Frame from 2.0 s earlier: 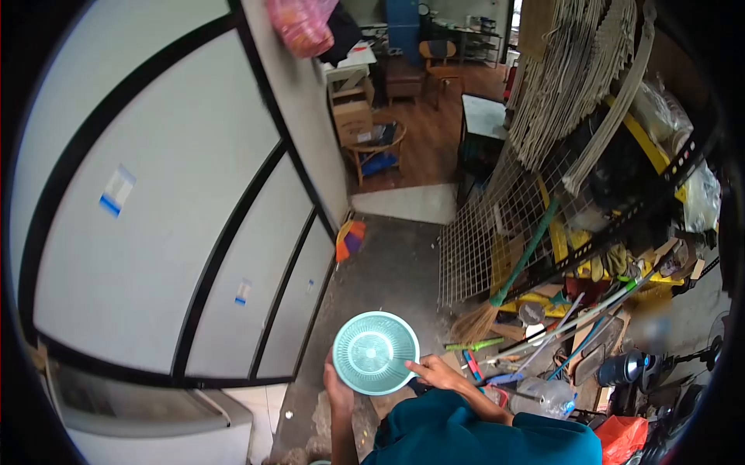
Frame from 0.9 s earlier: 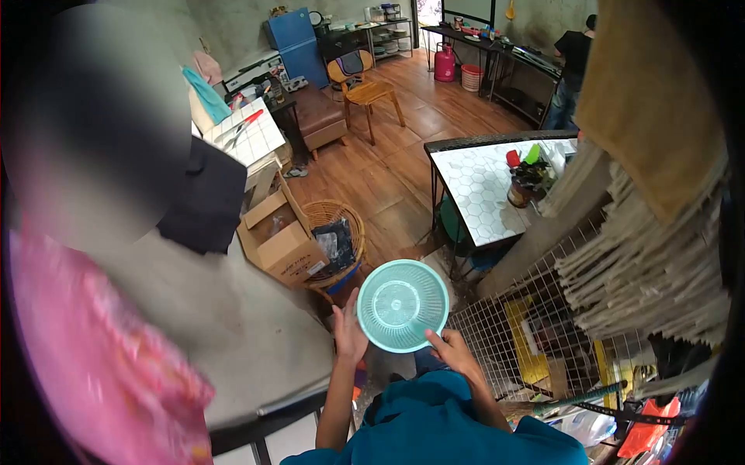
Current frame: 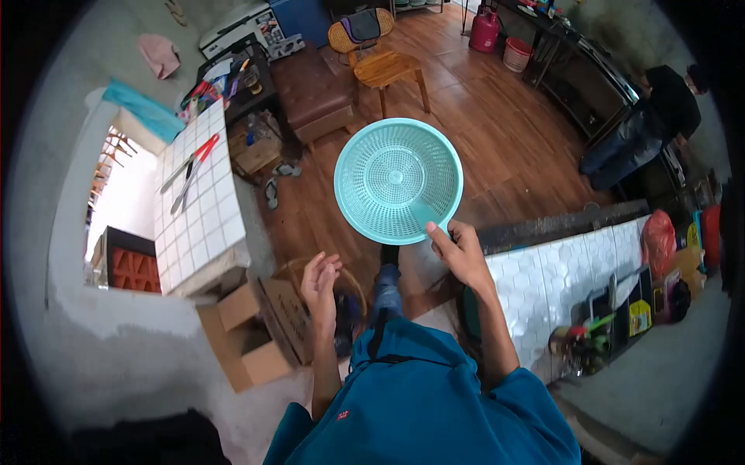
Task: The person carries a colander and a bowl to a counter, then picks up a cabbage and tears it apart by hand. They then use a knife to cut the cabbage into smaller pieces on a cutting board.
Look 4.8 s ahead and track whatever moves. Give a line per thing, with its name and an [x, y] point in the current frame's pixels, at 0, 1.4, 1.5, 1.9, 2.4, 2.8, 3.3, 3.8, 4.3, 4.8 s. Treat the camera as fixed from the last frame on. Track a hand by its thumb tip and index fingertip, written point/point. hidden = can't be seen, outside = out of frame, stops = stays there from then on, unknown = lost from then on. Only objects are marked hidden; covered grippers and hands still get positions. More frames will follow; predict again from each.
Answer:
teal plastic colander: [398, 181] [435, 4] outside outside outside outside outside outside outside outside
left hand: [328, 265]/[324, 253] [446, 9]/[442, 10] outside outside outside outside outside outside outside outside
right hand: [429, 226]/[432, 246] [448, 7]/[448, 13] outside/[455, 4] outside outside outside outside outside outside outside

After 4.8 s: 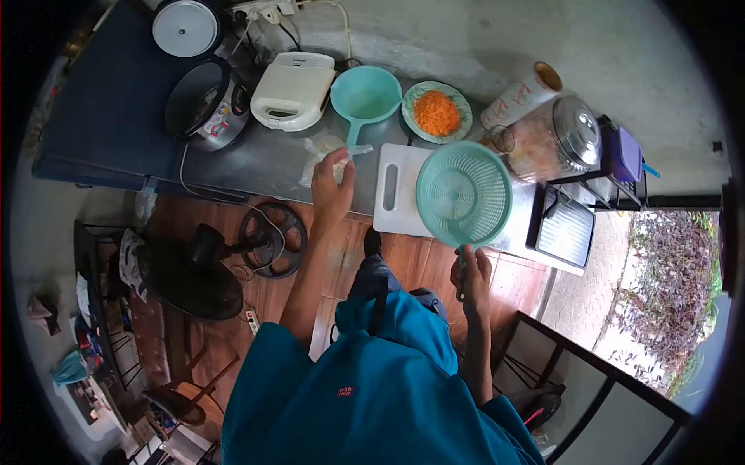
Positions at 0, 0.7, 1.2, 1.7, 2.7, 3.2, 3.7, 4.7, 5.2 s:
teal plastic colander: [463, 194] [469, 144] [475, 151] [523, 184] [592, 369] [591, 379] [591, 369] [609, 299] [469, 154]
teal bowl with handle: [365, 95] [370, 81] [385, 73] [438, 106] [613, 296] [667, 327] [666, 339] [593, 320] [465, 173]
left hand: [350, 164]/[343, 152] [368, 111]/[365, 114] [372, 103]/[368, 112] [413, 140]/[413, 147] [599, 309]/[596, 310] [657, 321]/[659, 321] [655, 340]/[657, 338] [593, 329]/[588, 327] [465, 206]/[463, 203]
right hand: [468, 244]/[457, 255] [473, 183]/[461, 194] [474, 192]/[463, 202] [516, 230]/[503, 235] [578, 379]/[572, 378] [593, 380]/[590, 375] [596, 371]/[592, 369] [598, 333]/[598, 332] [475, 214]/[462, 215]

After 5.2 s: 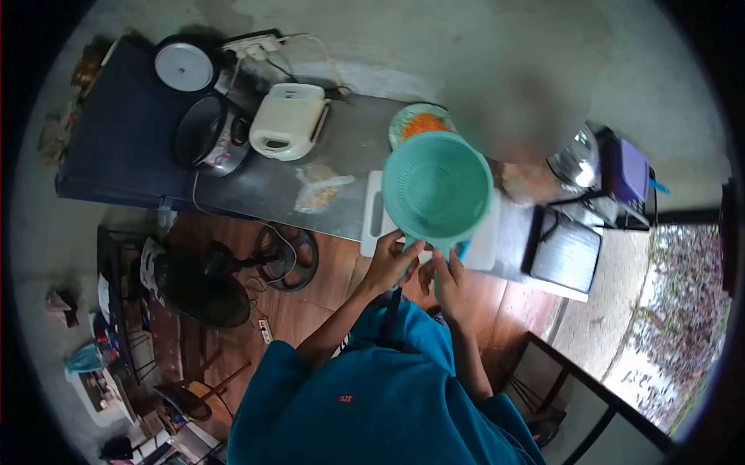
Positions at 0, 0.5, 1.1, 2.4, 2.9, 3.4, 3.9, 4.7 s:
teal plastic colander: [436, 186] [361, 106] [355, 113] stops
teal bowl with handle: [428, 207] [355, 118] [346, 136] stops
blue-handled knife: [462, 248] [462, 248] [469, 233] [467, 242] [469, 247] [469, 247] [469, 247] [458, 249]
cabbage wedge: [427, 221] [427, 221] [427, 221] [405, 220] [404, 224] [403, 231] [402, 230] [416, 223]
left hand: [423, 242]/[427, 237] [346, 127]/[358, 145] [362, 181]/[350, 163] [407, 236]/[397, 207] [402, 236]/[403, 212] [398, 246]/[403, 218] [402, 244]/[402, 217] [419, 234]/[417, 212]
right hand: [435, 250]/[424, 250] [359, 136]/[358, 145] [456, 244]/[475, 240] [465, 268]/[473, 265] [439, 235]/[448, 234] [439, 229]/[441, 231] [383, 135]/[387, 138] [450, 272]/[462, 264]

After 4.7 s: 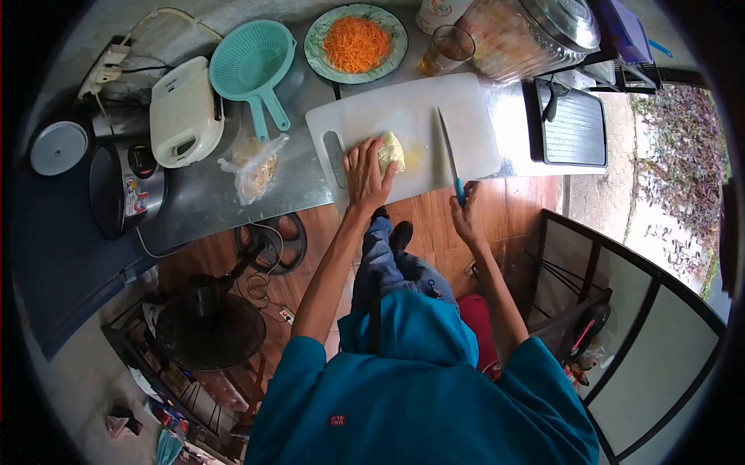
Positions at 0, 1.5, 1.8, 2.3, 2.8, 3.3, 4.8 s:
blue-handled knife: [452, 162] [471, 154] [492, 165] stops
cabbage wedge: [389, 152] [397, 155] [419, 171] [404, 162] [377, 149] [384, 145] [398, 147]
cabbage core chunk: hidden hidden hidden hidden [439, 149] [460, 135] [460, 135]
left hand: [398, 164]/[384, 138] [370, 146]/[397, 133] [397, 157]/[406, 143] [403, 157]/[383, 138] [396, 152]/[363, 129] [374, 143]/[376, 126] [392, 153]/[379, 126]
right hand: [453, 192]/[464, 178] [461, 178]/[476, 158] [419, 186]/[431, 152] [419, 168]/[423, 143] [430, 148]/[438, 136] [390, 167]/[395, 152] [407, 151]/[401, 155]

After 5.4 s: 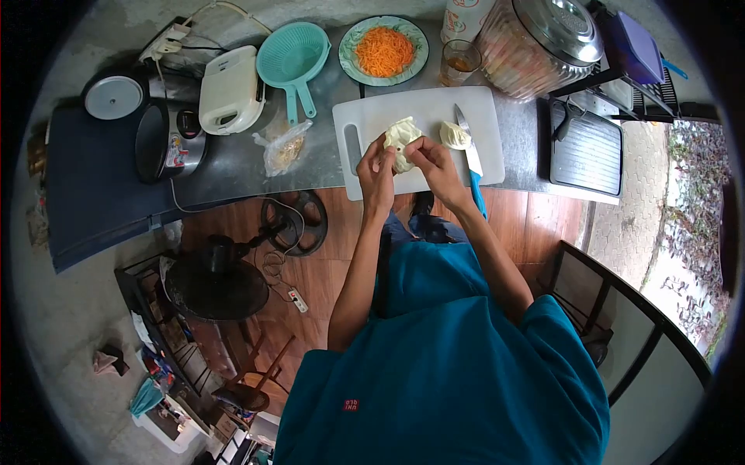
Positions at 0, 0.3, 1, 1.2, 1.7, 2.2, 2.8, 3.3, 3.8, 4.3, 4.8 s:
cabbage wedge: [402, 142] [401, 144] [406, 132] [405, 136] [399, 145] [401, 146] [416, 148] [412, 163] [408, 166] [390, 145] [398, 161]
left hand: [390, 147]/[390, 134] [383, 152]/[392, 129] [400, 148]/[386, 123] [398, 148]/[382, 127] [374, 137]/[393, 124] [382, 139]/[389, 124] [396, 150]/[391, 124] [397, 155]/[387, 133] [376, 153]/[397, 141] [364, 145]/[381, 128] [342, 168]/[366, 133]
right hand: [407, 150]/[405, 155] [409, 140]/[419, 131] [418, 123]/[423, 108] [419, 124]/[425, 115] [414, 135]/[421, 128] [415, 143]/[425, 138] [436, 132]/[437, 127] [420, 137]/[423, 111] [410, 143]/[408, 119] [416, 130]/[425, 87] [431, 175]/[432, 161]

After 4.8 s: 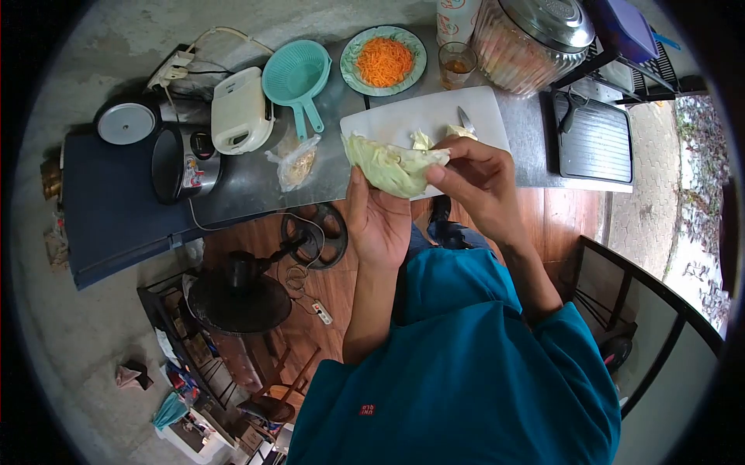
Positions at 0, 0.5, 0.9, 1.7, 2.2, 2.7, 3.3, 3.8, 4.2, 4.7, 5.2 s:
blue-handled knife: [467, 121] [467, 121] [467, 121] [480, 160] [501, 166] [419, 198] [411, 205] [407, 200] [413, 198] [405, 205] [419, 201]
left hand: [344, 178]/[364, 143] [357, 192]/[363, 142] [358, 182]/[365, 141] [388, 174]/[373, 169] [394, 181]/[370, 166] [393, 179]/[387, 171] stops
right hand: [426, 176]/[426, 163] [436, 170]/[433, 166] [433, 160]/[422, 159] [485, 184]/[498, 166] [500, 192]/[506, 178] [439, 232]/[435, 206] [426, 242]/[424, 219] [416, 233]/[414, 211] [422, 230]/[422, 208] [415, 241]/[414, 216] [424, 237]/[424, 213]

